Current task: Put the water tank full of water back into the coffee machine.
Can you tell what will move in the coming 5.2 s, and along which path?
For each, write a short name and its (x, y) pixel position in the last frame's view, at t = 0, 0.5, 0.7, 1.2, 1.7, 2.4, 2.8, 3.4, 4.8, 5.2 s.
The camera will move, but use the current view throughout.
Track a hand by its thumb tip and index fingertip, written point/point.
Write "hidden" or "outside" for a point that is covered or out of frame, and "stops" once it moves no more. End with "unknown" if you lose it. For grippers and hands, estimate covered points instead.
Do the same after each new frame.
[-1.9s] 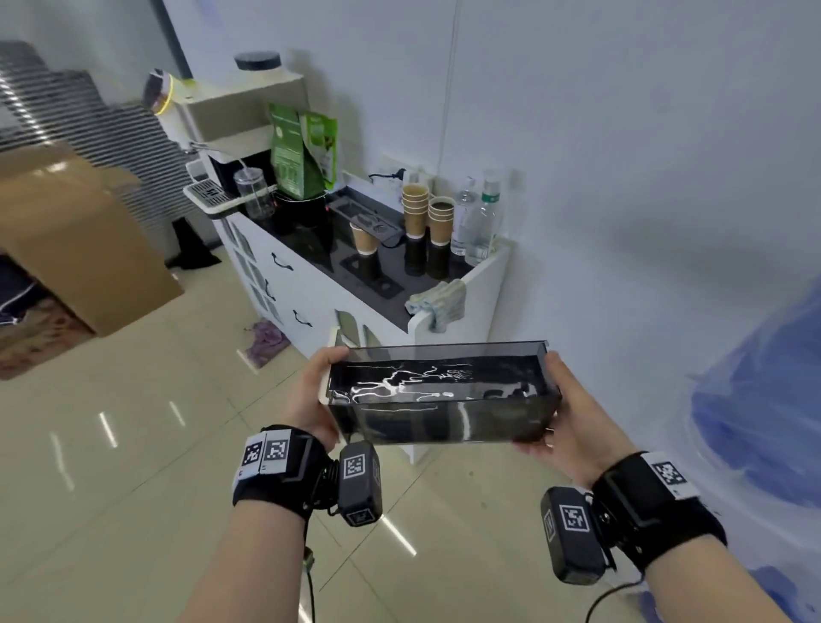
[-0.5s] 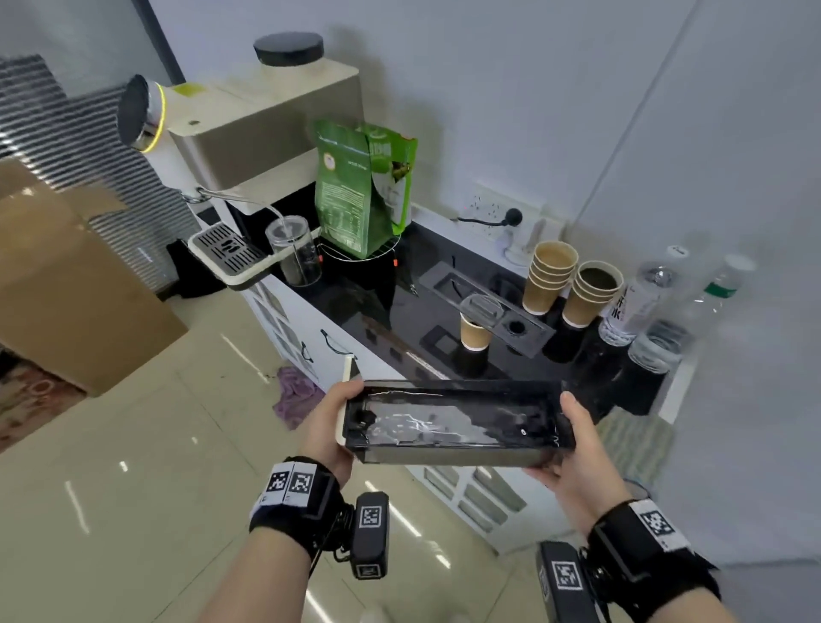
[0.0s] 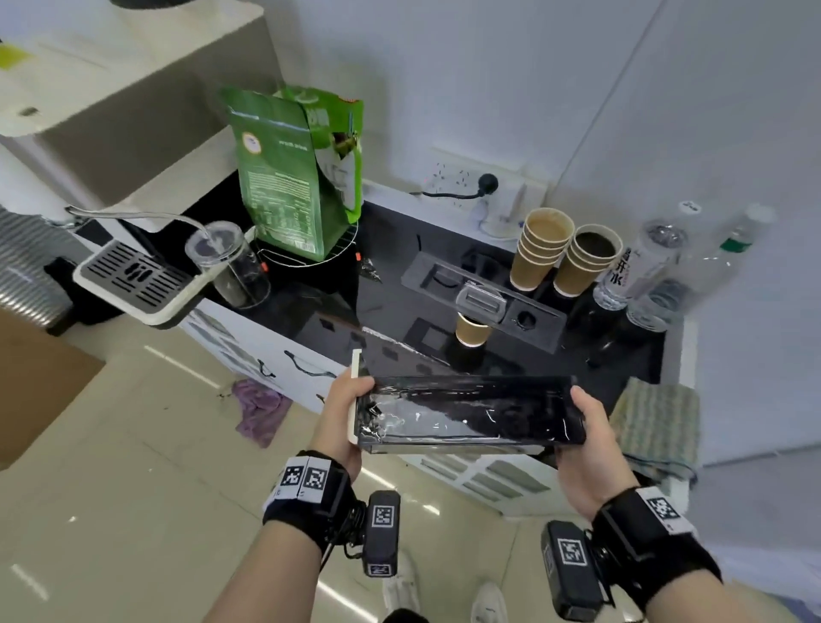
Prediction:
dark transparent water tank with cream front: (467, 414) (455, 383) (467, 369) (477, 339) (484, 327) (460, 334) (445, 355) (438, 388) stops
dark rectangular water tank lid: (482, 302) (482, 302) (482, 302) (482, 302) (482, 302) (482, 302) (482, 302) (482, 302) (447, 377) (440, 372)
left hand: (374, 383)/(383, 380) (363, 350)/(350, 344) (379, 329)/(355, 325) (403, 283)/(351, 279) (400, 239)/(321, 266) (328, 261)/(371, 267) (314, 288)/(350, 300) (341, 296)/(344, 299) (335, 350)/(325, 361) (336, 351)/(326, 363)
right hand: (568, 388)/(526, 384) (571, 361)/(524, 355) (592, 353)/(545, 347) (621, 315)/(572, 311) (623, 301)/(572, 297) (590, 310)/(535, 328) (586, 352)/(546, 368) (585, 358)/(586, 371) (547, 376)/(556, 391) (537, 375)/(548, 387)

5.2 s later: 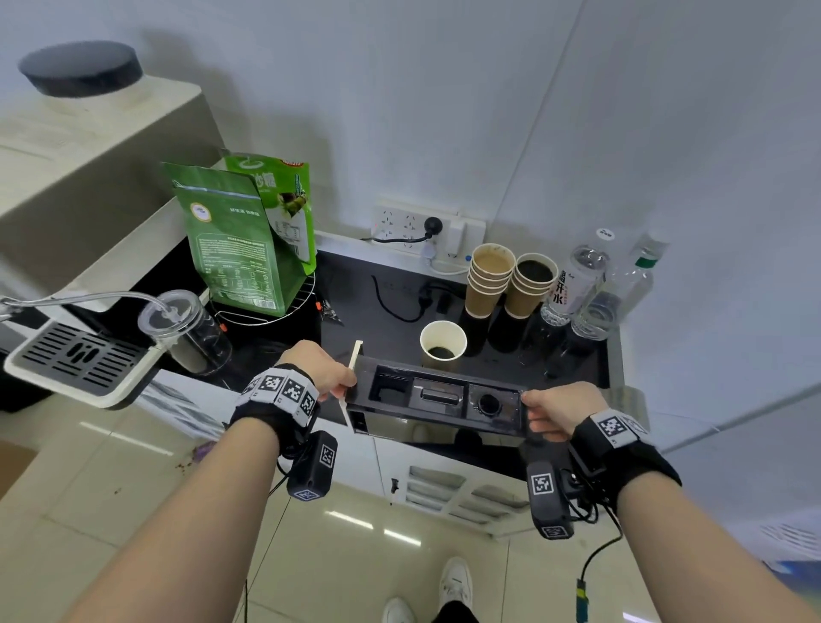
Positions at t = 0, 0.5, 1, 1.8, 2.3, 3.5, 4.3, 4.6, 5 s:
dark transparent water tank with cream front: (436, 420) (436, 420) (436, 420) (436, 420) (280, 430) (147, 443) (124, 402) (119, 408) (129, 430)
dark rectangular water tank lid: (437, 396) (450, 389) (442, 376) (377, 392) (209, 439) (13, 433) outside outside (8, 396)
left hand: (350, 381)/(341, 391) (365, 380)/(362, 381) (381, 362)/(384, 342) (319, 412)/(269, 370) (73, 437)/(102, 445) outside outside outside outside
right hand: (522, 401)/(531, 410) (530, 387)/(530, 401) (507, 365)/(515, 362) (415, 436)/(434, 328) (276, 495)/(292, 405) (117, 453)/(117, 388) (74, 397)/(80, 336) (85, 394)/(85, 339) (86, 408)/(94, 355)

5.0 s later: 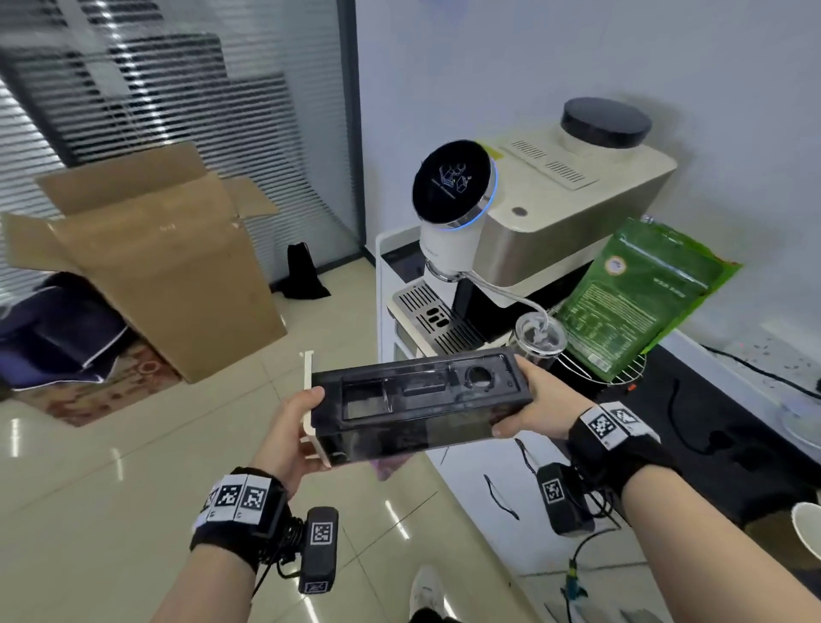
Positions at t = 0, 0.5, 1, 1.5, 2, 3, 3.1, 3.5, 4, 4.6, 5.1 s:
dark transparent water tank with cream front: (416, 416) (416, 418) (432, 424) (433, 412) (437, 400) (447, 391) (458, 385) (468, 357) (478, 358) (482, 354) (495, 352)
dark rectangular water tank lid: (418, 388) (420, 392) (435, 403) (438, 388) (442, 382) (451, 375) (464, 368) (476, 337) (487, 339) (490, 335) (507, 333)
left hand: (321, 395)/(330, 400) (326, 405)/(336, 410) (345, 426)/(350, 429) (353, 422)/(357, 424) (354, 423)/(360, 422) (374, 416)/(377, 423) (387, 409)/(388, 417) (408, 376)/(407, 389) (424, 376)/(425, 388) (430, 388)/(425, 397) (450, 379)/(440, 390)
right hand: (499, 438)/(486, 372) (477, 429)/(484, 365) (482, 434)/(489, 378) (516, 406)/(501, 357) (511, 396)/(504, 348) (519, 377)/(514, 339) (527, 367)/(528, 336) (542, 342)/(544, 302) (547, 348)/(574, 298) (541, 342)/(578, 299) (554, 346)/(587, 296)

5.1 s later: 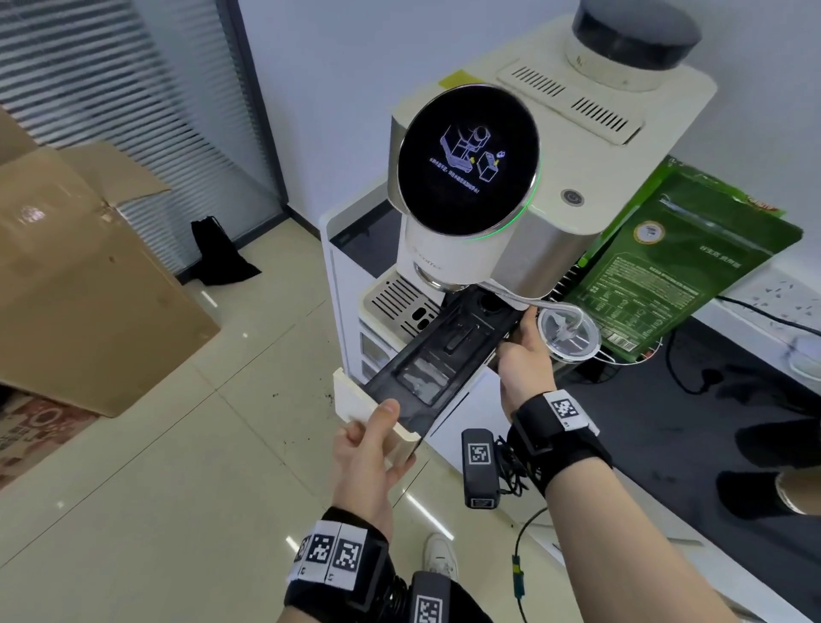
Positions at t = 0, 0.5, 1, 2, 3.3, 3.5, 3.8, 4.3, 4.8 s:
dark transparent water tank with cream front: (437, 364) (411, 407) (378, 404) (383, 372) (423, 326) (424, 343) (450, 342) (451, 365) (464, 363)
dark rectangular water tank lid: (449, 347) (425, 389) (391, 387) (402, 347) (449, 315) (448, 333) (470, 335) (470, 358) (483, 354)
left hand: (396, 407)/(385, 417) (368, 458)/(359, 465) (324, 464)/(310, 471) (364, 398)/(344, 411) (370, 358)/(379, 325) (376, 373)/(379, 334) (411, 369)/(412, 338) (409, 371)/(406, 354) (428, 359)/(416, 275)
right hand: (495, 355)/(521, 302) (483, 395)/(505, 341) (452, 394)/(475, 339) (424, 376)/(453, 321) (391, 357)/(495, 325) (394, 372)/(491, 346) (431, 366)/(517, 342) (439, 382)/(518, 351) (458, 378)/(524, 330)

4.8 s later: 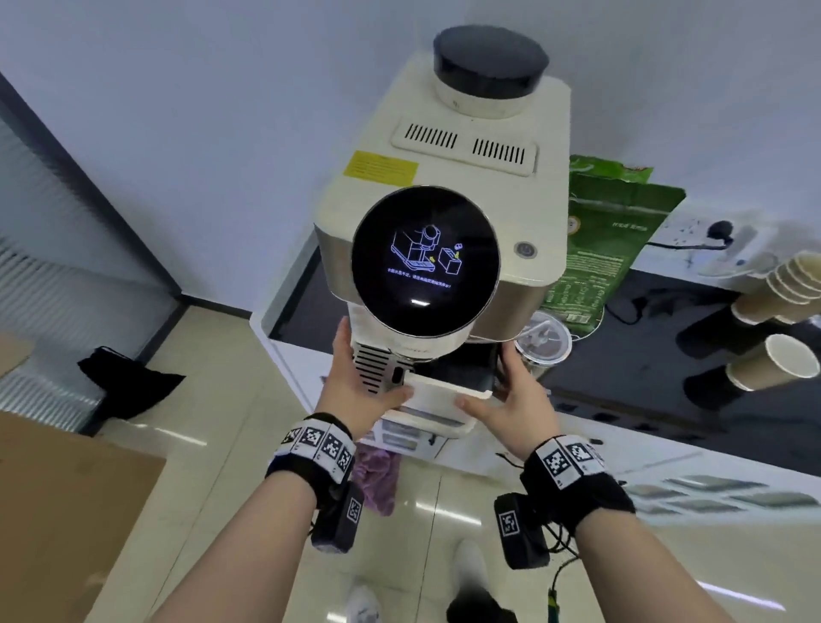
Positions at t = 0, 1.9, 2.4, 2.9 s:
right hand: (452, 399)/(485, 324) (387, 330)/(398, 349) outside unknown

